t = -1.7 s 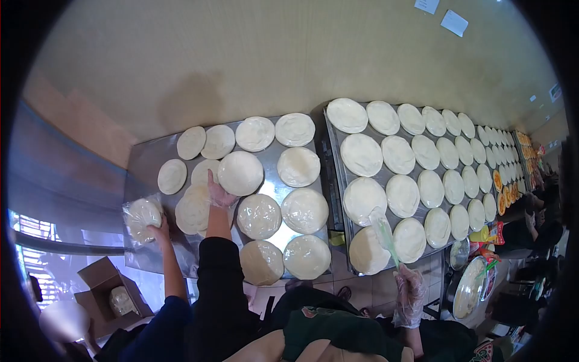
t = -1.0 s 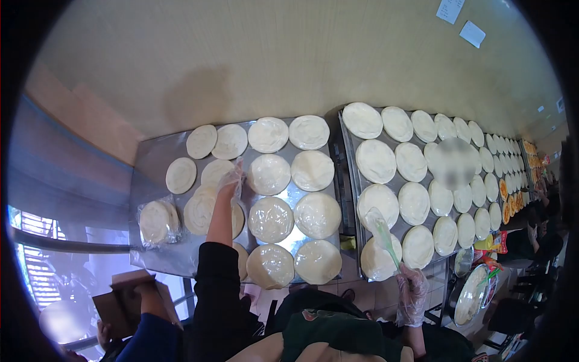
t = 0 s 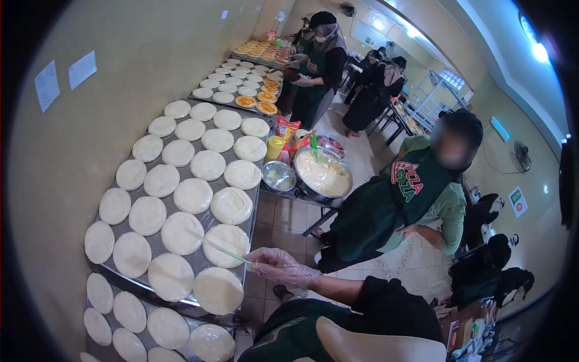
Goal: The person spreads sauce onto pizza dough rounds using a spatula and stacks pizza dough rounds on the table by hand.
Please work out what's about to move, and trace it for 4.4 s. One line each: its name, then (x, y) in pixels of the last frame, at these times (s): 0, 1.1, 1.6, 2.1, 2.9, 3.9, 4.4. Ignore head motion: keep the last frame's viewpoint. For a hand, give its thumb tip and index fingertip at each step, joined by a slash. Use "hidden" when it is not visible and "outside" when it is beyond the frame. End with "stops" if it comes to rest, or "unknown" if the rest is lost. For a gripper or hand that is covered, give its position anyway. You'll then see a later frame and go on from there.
light green spatula: (217, 246) (337, 182) (333, 192) (332, 185) (301, 184) (300, 199) (282, 207)
pizza dough round: hidden (299, 189) (295, 199) (294, 199) (289, 183) (263, 225) (258, 236)
left hand: outside (279, 183)/(291, 169) (271, 193)/(295, 182) (273, 192)/(295, 185) (265, 179)/(281, 169) (230, 234)/(252, 203) (222, 253)/(241, 217)
right hand: (253, 267)/(243, 259) (337, 186)/(336, 187) (333, 193)/(334, 194) (340, 183)/(342, 185) (326, 190)/(320, 186) (331, 208)/(324, 203) (314, 225)/(309, 216)

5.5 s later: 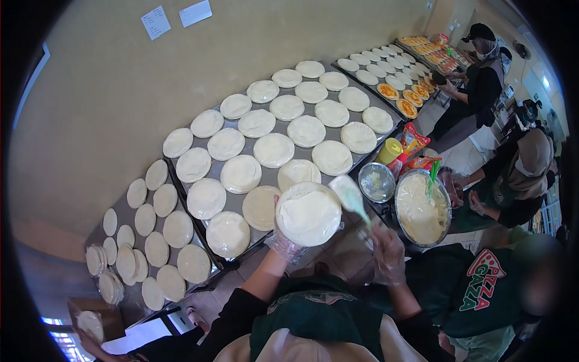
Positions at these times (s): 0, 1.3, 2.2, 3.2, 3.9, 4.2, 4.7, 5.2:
light green spatula: (355, 203) (429, 227) (420, 220) (340, 228) (325, 241) (313, 243) (314, 232) (294, 239)
pizza dough round: (308, 214) (325, 237) (367, 218) (324, 224) (279, 214) (268, 214) (256, 219) (253, 225)
left hand: (274, 195)/(315, 188) (312, 219)/(339, 216) (361, 205)/(379, 206) (312, 207)/(338, 205) (262, 205)/(285, 191) (255, 206)/(269, 189) (239, 212)/(253, 194) (236, 219)/(252, 196)
right hand: (374, 239)/(373, 225) (434, 229)/(432, 232) (434, 228)/(432, 232) (373, 246)/(368, 239) (363, 253)/(358, 245) (348, 260)/(343, 252) (348, 254)/(343, 246) (336, 256)/(328, 248)

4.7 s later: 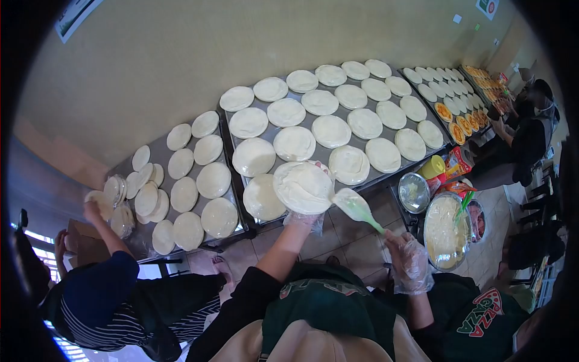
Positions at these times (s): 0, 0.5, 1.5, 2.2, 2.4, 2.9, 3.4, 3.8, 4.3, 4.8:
light green spatula: (362, 213) (343, 213) (344, 194) (340, 181) (312, 216) (319, 213) (315, 210) (292, 214) (305, 183) (300, 183)
pizza dough round: (304, 187) (305, 190) (315, 204) (319, 223) (317, 223) (310, 222) (308, 222) (291, 218) (271, 213) (250, 193)
left hand: (289, 176)/(308, 163) (289, 179)/(312, 162) (301, 190)/(326, 181) (308, 201)/(340, 203) (309, 199)/(337, 201) (300, 200)/(327, 197) (297, 199)/(326, 198) unknown
right hand: (386, 243)/(385, 233) (376, 242)/(375, 229) (379, 226)/(371, 212) (382, 212)/(368, 196) (366, 226)/(349, 216) (372, 230)/(351, 217) (361, 228)/(348, 218) (341, 232)/(325, 218) (335, 209)/(329, 197) (327, 214)/(322, 201)

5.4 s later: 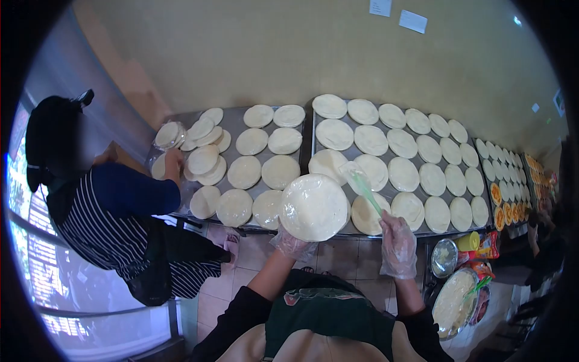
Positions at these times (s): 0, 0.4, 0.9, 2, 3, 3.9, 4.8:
light green spatula: (364, 188) (341, 198) (369, 185) (341, 180) (309, 151) (298, 159) (281, 152)
pizza dough round: (313, 207) (307, 203) (317, 195) (275, 199) (228, 118) stops
left hand: (285, 206)/(305, 192) (287, 205)/(300, 190) (287, 197)/(306, 184) (259, 202)/(264, 186) (222, 117)/(224, 113) (227, 142)/(227, 134) (218, 154)/(214, 145)
right hand: (381, 227)/(383, 213) (371, 236)/(368, 223) (387, 223)/(389, 209) (354, 211)/(354, 203) (305, 172)/(310, 168) (301, 181)/(308, 173) (285, 175)/(290, 167)

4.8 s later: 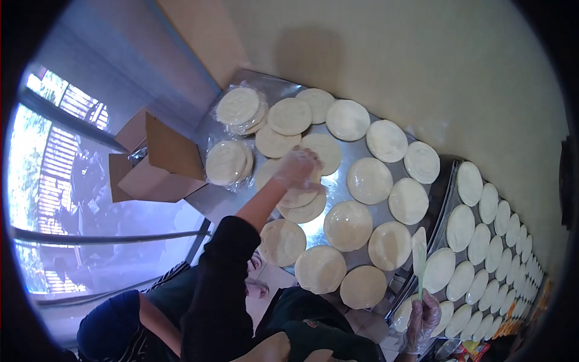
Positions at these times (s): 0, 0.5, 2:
light green spatula: (420, 262) (413, 263) (430, 284)
pizza dough round: (284, 184) (267, 187) (257, 203)
left hand: (324, 190)/(318, 166) (296, 194)/(297, 175) (305, 165)/(306, 149)
right hand: (414, 306)/(422, 295) (410, 304)/(418, 294) (412, 330)/(419, 319)

